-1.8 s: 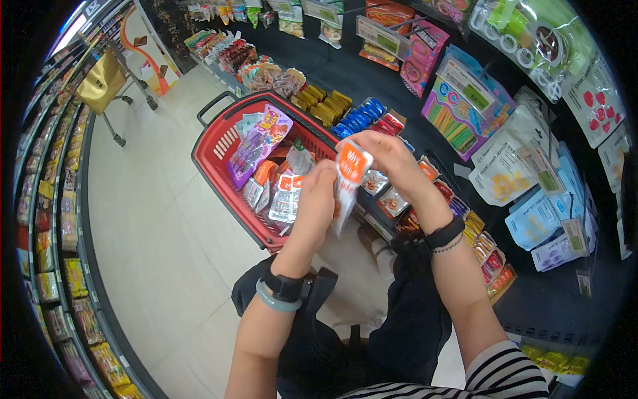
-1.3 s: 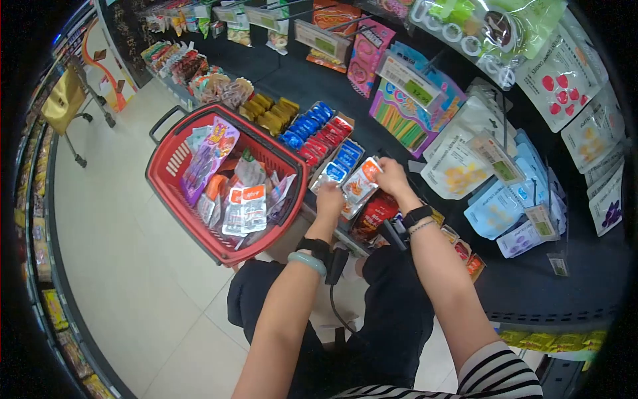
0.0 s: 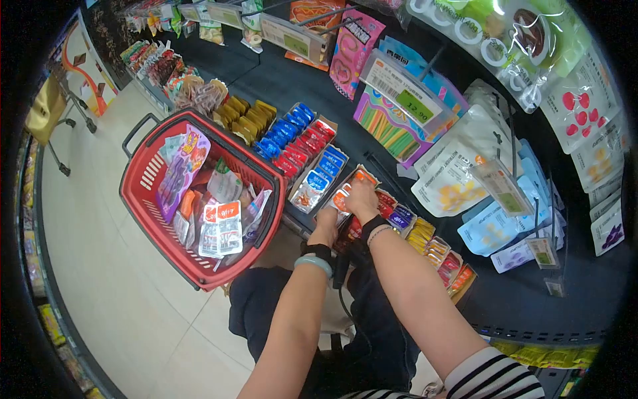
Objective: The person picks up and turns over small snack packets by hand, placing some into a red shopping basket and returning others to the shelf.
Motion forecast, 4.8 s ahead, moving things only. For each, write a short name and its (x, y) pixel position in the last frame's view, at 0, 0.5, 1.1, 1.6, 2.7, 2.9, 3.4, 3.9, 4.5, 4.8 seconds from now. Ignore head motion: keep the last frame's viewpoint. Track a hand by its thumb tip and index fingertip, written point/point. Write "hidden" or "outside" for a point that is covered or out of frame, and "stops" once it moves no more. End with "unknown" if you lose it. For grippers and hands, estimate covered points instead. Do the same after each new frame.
orange and silver snack packet: (340, 202) (342, 200) (348, 196) (347, 193) (350, 191) (350, 192) (348, 194) (346, 197) (340, 209) (340, 209)
orange and silver snack packet: (229, 227) (229, 227) (229, 227) (229, 227) (229, 227) (229, 227) (229, 227) (229, 227) (229, 221) (219, 217)
left hand: (336, 207)/(337, 204) (341, 209)/(333, 212) (343, 206)/(336, 207) (347, 203)/(344, 200) (352, 199)/(349, 194) (348, 201)/(345, 198) (343, 205)/(342, 204) (345, 211)/(343, 209) (232, 233)/(212, 222) (203, 230)/(202, 220)
right hand: (345, 198)/(352, 186) (365, 186)/(370, 173) (364, 185)/(368, 174) (364, 184)/(367, 174) (365, 178)/(369, 172) (365, 178)/(370, 172) (366, 176)/(370, 171) (367, 173)/(369, 171) (246, 200)/(246, 197) (232, 197)/(240, 186)

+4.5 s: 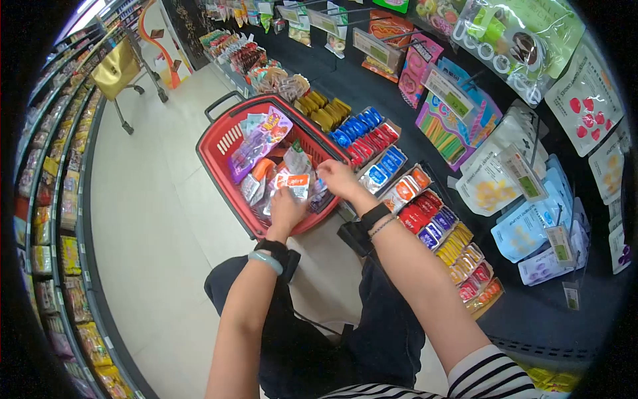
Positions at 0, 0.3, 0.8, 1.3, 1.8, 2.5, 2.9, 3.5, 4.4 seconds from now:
orange and silver snack packet: (296, 190) (289, 183) (306, 183) (293, 190) (277, 197) (392, 184) (397, 194) (394, 194) (391, 190)
left hand: (298, 198)/(283, 185) (275, 188)/(275, 180) (299, 170)/(300, 169) (295, 166)/(302, 177) (290, 172)/(289, 195) (366, 191)/(363, 184) (384, 202)/(388, 204) (389, 205)/(390, 204) (294, 202)/(275, 179)
right hand: (319, 169)/(319, 169) (307, 165)/(314, 160) (309, 160)/(306, 161) (331, 137)/(311, 143) (303, 169)/(301, 173) (407, 175)/(409, 172) (407, 185)/(410, 184) (406, 188)/(407, 184) (308, 182)/(312, 178)

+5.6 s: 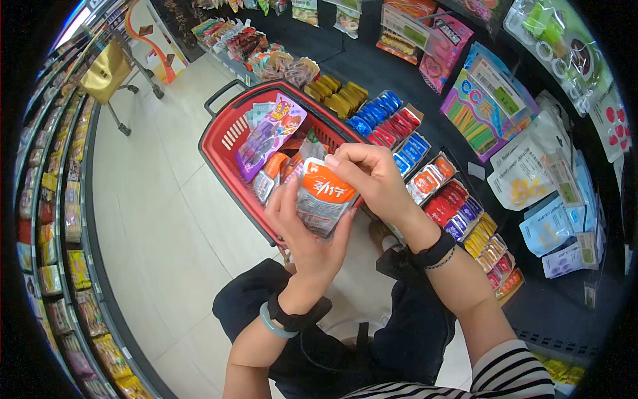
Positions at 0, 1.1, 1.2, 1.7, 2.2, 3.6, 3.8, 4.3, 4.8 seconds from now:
orange and silver snack packet: (322, 197) (428, 186) (426, 187) (417, 193) (424, 191) hidden hidden hidden hidden
orange and silver snack packet: (330, 187) (330, 187) (330, 187) (330, 187) (310, 191) (417, 183) (430, 183) (418, 189) (419, 197)
left hand: (346, 211)/(293, 180) (395, 191)/(399, 192) (401, 190)/(405, 191) (407, 197)/(407, 198) (322, 178)/(312, 170) (403, 183)/(404, 177) (410, 188)/(405, 179) (408, 201)/(411, 195) (374, 171)/(371, 161)
right hand: (333, 161)/(340, 181) (443, 166)/(440, 163) (439, 170)/(437, 166) (426, 179)/(424, 176) (342, 160)/(338, 157) (419, 159)/(417, 155) (437, 169)/(435, 165) (428, 180)/(428, 175) (395, 158)/(394, 155)

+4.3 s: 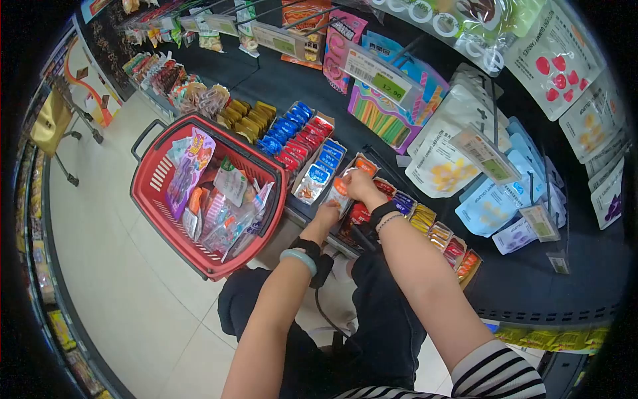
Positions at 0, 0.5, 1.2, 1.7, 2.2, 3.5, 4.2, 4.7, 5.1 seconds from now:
orange and silver snack packet: (195, 213) (195, 213) (215, 203) (270, 171) (340, 195) (335, 200) hidden hidden hidden
orange and silver snack packet: hidden hidden hidden (192, 213) (192, 213) (189, 216) (176, 219) (276, 169) (338, 196)
left hand: (334, 208)/(336, 201) (280, 190)/(276, 180) (182, 208)/(182, 209) (240, 195)/(231, 187) (323, 202)/(325, 198) (218, 214)/(196, 204) (172, 219)/(164, 211) (260, 197)/(252, 184) (328, 203)/(331, 196)
right hand: (348, 184)/(347, 179) (301, 172)/(300, 170) (224, 189)/(229, 176) (283, 161)/(281, 152) (351, 179)/(349, 171) (239, 195)/(237, 192) (205, 190)/(204, 190) (306, 146)/(307, 143) (349, 181)/(349, 176)

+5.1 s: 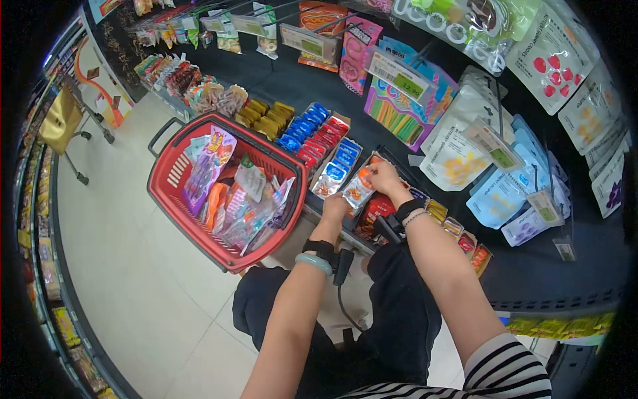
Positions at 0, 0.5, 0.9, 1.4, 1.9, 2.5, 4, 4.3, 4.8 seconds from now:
orange and silver snack packet: (359, 188) (361, 191) (355, 192) (341, 204) (341, 204) hidden hidden hidden hidden
orange and silver snack packet: hidden hidden hidden (211, 207) (209, 204) (223, 202) (353, 198) (338, 208) (338, 208)
left hand: (346, 198)/(349, 192) (351, 200)/(355, 202) (351, 203)/(355, 201) (270, 174)/(262, 166) (212, 211)/(209, 207) (212, 196)/(212, 193) (345, 207)/(348, 206) (286, 185)/(281, 178) (227, 219)/(225, 217)
right hand: (366, 177)/(366, 172) (366, 186)/(363, 183) (360, 186)/(360, 182) (301, 173)/(302, 170) (246, 195)/(247, 194) (255, 173)/(258, 170) (356, 175)/(357, 175) (306, 171)/(306, 171) (250, 194)/(254, 193)

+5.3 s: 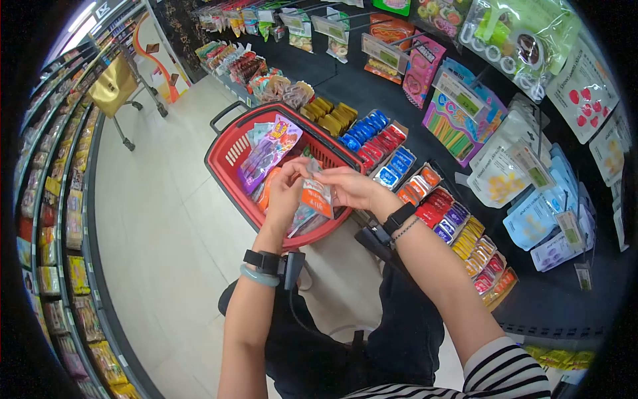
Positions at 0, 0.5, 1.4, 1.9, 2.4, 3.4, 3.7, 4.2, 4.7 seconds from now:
orange and silver snack packet: (313, 196) (359, 163) (407, 192) (397, 196) (395, 203) stops
left hand: (304, 177)/(307, 172) (344, 178)/(339, 167) (395, 180)/(396, 181) (383, 186)/(392, 202) (387, 185)/(395, 197) (401, 189)/(396, 198) (406, 202)/(389, 199) (402, 200)/(388, 198) (402, 202)/(391, 208)
right hand: (319, 175)/(310, 180) (379, 151)/(377, 146) (416, 187)/(417, 182) (411, 190)/(412, 189) (395, 192)/(391, 181) (417, 182)/(420, 182) (413, 192)/(420, 181) (416, 184)/(418, 182) (434, 174)/(433, 174)

